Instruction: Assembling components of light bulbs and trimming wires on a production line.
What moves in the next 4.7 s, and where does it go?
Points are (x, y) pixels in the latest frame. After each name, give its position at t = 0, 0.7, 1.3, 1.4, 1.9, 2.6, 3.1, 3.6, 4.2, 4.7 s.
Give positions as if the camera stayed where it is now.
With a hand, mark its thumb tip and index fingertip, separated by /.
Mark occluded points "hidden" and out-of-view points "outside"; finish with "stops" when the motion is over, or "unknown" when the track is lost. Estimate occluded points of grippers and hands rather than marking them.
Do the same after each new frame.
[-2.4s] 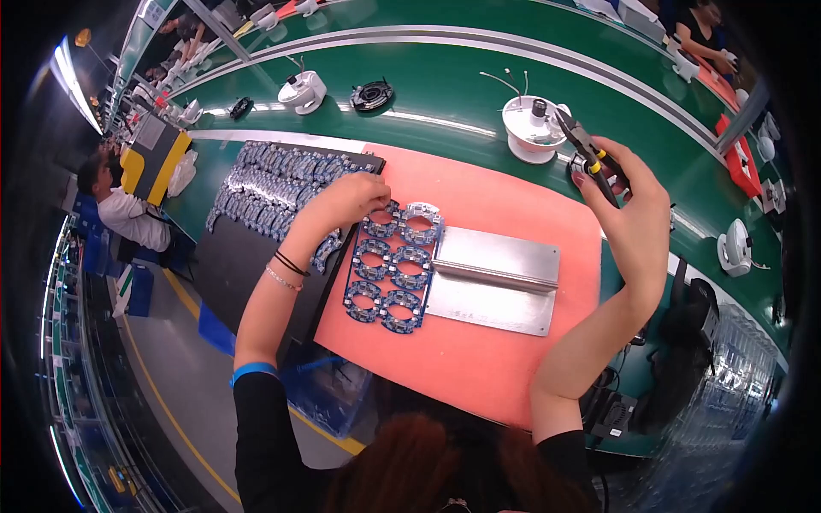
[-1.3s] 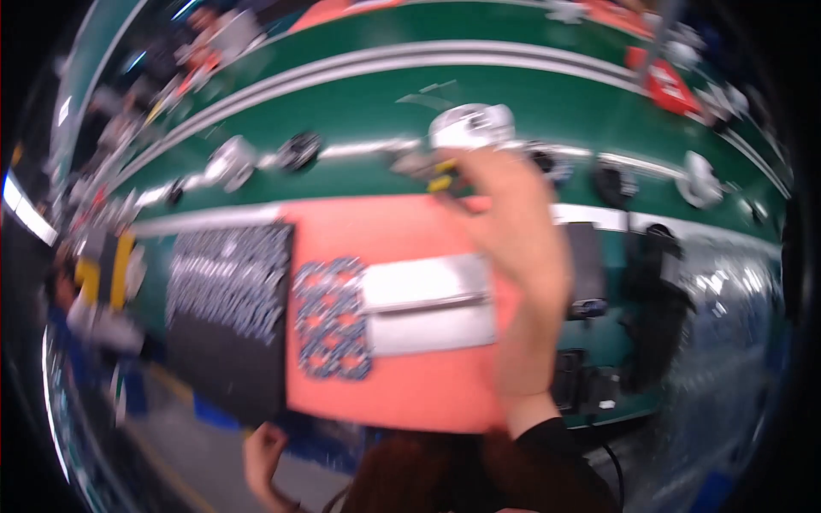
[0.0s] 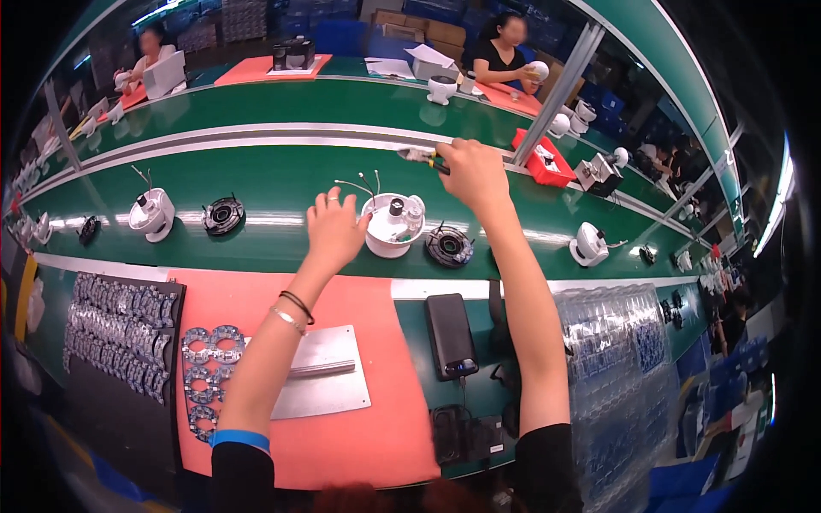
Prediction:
black and yellow cutting pliers: (428, 156) (416, 196) (448, 133) (389, 71) (377, 202) (357, 212) (418, 210) (462, 209) (451, 214) (449, 213)
left hand: (366, 218)/(352, 197) (384, 208)/(382, 203) (400, 353)/(427, 335) (366, 486)/(372, 494) outside (244, 511)/outside (222, 404)/(228, 397) (243, 380)/(242, 372) (241, 376)/(237, 370) (234, 377)/(233, 372)
right hand: (443, 171)/(446, 156) (432, 188)/(427, 186) (433, 136)/(438, 113) (392, 102)/(407, 73) (359, 222)/(387, 181) (341, 221)/(357, 194) (375, 224)/(384, 193) (429, 209)/(437, 184) (410, 210)/(423, 189) (409, 210)/(423, 188)

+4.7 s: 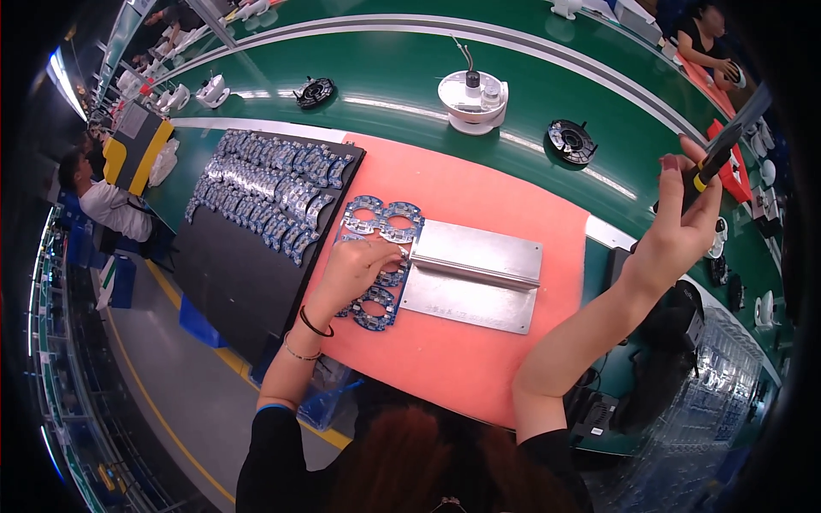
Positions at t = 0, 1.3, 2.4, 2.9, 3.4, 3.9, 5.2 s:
black and yellow cutting pliers: (700, 177) (703, 179) (702, 184) (699, 180) (694, 175) (692, 174) (648, 137)
left hand: (393, 259)/(394, 254) (302, 228)/(300, 227) (347, 204)/(345, 202) (340, 206)/(344, 202) (346, 204)/(348, 200) (337, 340)/(336, 334) (618, 147)/(605, 135)
right hand: (669, 155)/(683, 140) (674, 157)/(686, 143) (680, 167)/(685, 147) (670, 163)/(682, 147) (666, 160)/(678, 145) (665, 155)/(676, 138) (659, 135)/(661, 129)

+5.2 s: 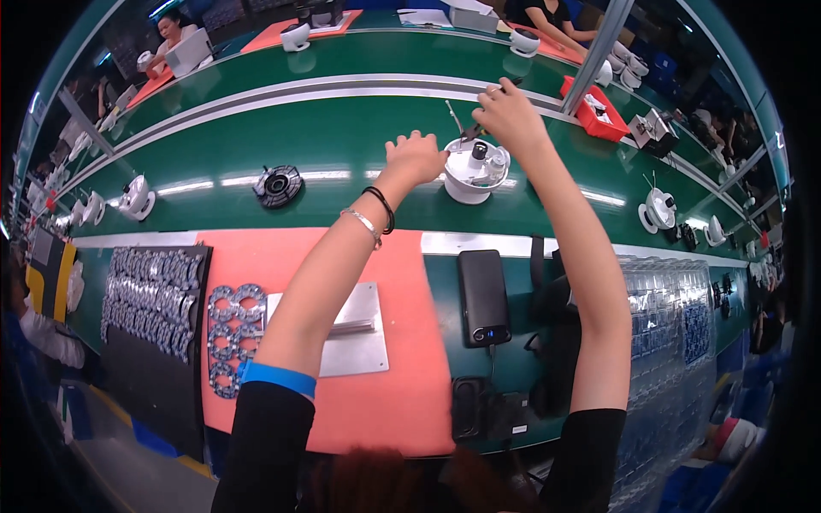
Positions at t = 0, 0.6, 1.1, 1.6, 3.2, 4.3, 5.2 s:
black and yellow cutting pliers: (477, 128) (495, 137) (519, 124) (381, 69) (408, 151) (396, 155) (417, 143)
left hand: (448, 153)/(434, 147) (465, 142)/(461, 148) (482, 141)/(476, 146) (305, 471)/(310, 471) (203, 303)/(204, 298) (204, 302)/(203, 298) (183, 471)/(176, 463)
right hand: (488, 121)/(489, 114) (505, 124)/(507, 129) (532, 120)/(532, 120) (372, 83)/(365, 45) (376, 147)/(382, 127) (365, 152)/(369, 127) (384, 143)/(390, 120)

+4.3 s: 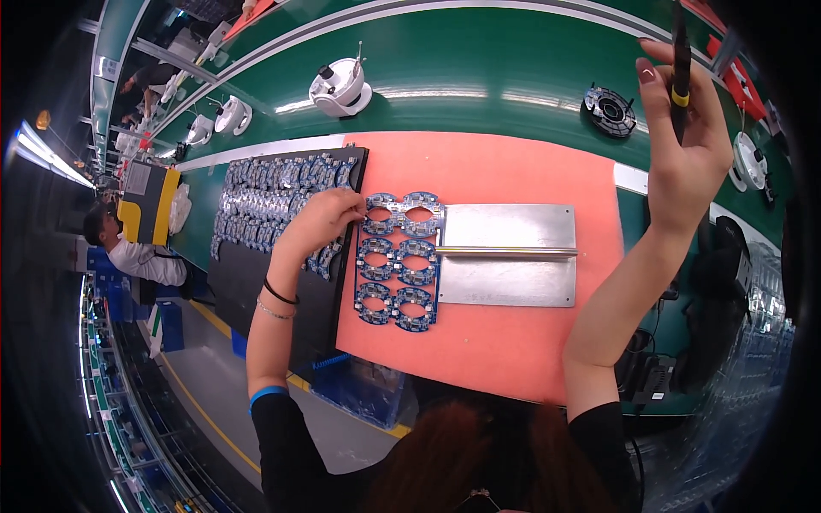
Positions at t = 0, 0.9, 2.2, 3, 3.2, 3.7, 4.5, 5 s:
black and yellow cutting pliers: (680, 90) (706, 89) (636, 97) (681, 139) (679, 128) (680, 148) (609, 131) (626, 124)
left hand: (360, 212)/(359, 208) (297, 398)/(291, 389) (361, 215)/(359, 209) (346, 302)/(339, 281) (379, 256)/(376, 243) (384, 251)/(386, 240) (377, 250)/(374, 246) (341, 282)/(337, 279)
right hand: (647, 73)/(649, 48) (674, 74)/(673, 51) (596, 84)/(608, 54) (650, 118)/(646, 79) (648, 111)/(639, 74) (646, 120)/(644, 82) (586, 141)/(596, 82) (614, 133)/(624, 78)

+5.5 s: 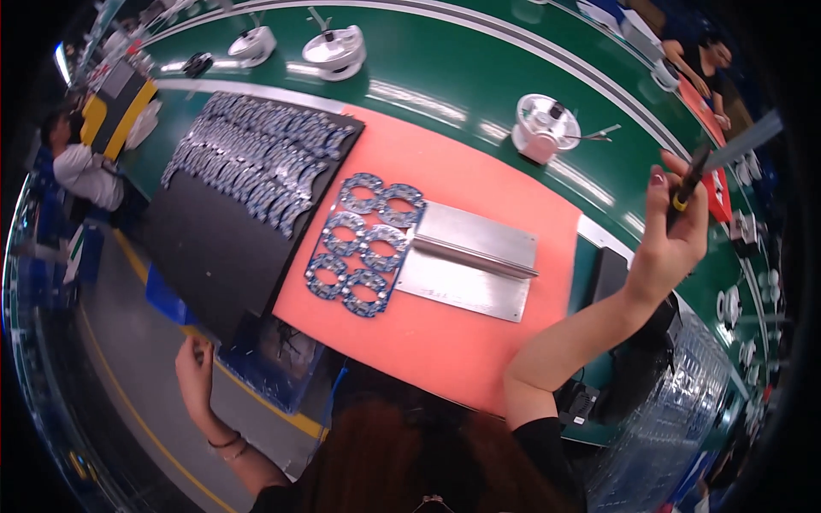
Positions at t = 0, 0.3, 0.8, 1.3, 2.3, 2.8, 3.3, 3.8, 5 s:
black and yellow cutting pliers: (684, 192) (708, 156) (663, 138) (631, 170) (661, 175) (588, 109) (491, 42) (457, 46) (560, 31)
left hand: (205, 341)/(201, 344) (216, 283)/(214, 290) (616, 145)/(621, 126) (613, 141)/(615, 140) (617, 99)/(633, 104) (396, 37)/(396, 33) (421, 65)/(420, 62) (424, 48)/(424, 46) (302, 351)/(290, 355)
right hand: (660, 172)/(668, 157) (680, 137)/(687, 118) (666, 150)/(674, 136) (648, 179)/(646, 170) (669, 185)/(672, 177) (599, 119)/(601, 109) (504, 48)/(497, 29) (475, 42)/(465, 36) (569, 50)/(565, 18)

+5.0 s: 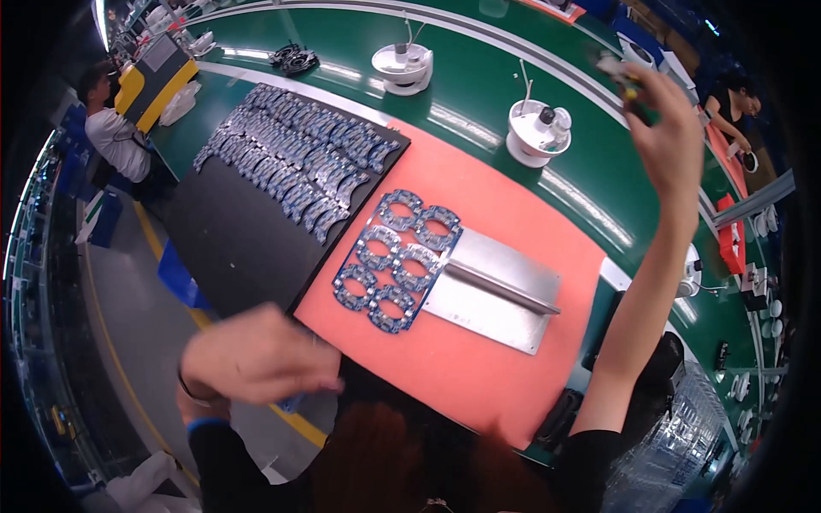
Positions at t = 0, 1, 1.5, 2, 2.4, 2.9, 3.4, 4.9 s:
black and yellow cutting pliers: (629, 85) (726, 234) (731, 243) (726, 238) (713, 229) (705, 220) (711, 229) (683, 217)
left hand: (334, 369)/(318, 370) (354, 255)/(359, 246) (361, 244)/(361, 240) (358, 240)/(368, 234) (363, 240)/(363, 234) (371, 255)/(384, 251) (329, 254)/(335, 252) (385, 245)/(387, 243)
right hand: (635, 105)/(636, 73) (715, 214)/(720, 198) (718, 221)/(725, 201) (711, 215)/(722, 199) (697, 206)/(711, 186) (691, 201)/(698, 182) (694, 207)/(706, 187) (671, 212)/(691, 186)

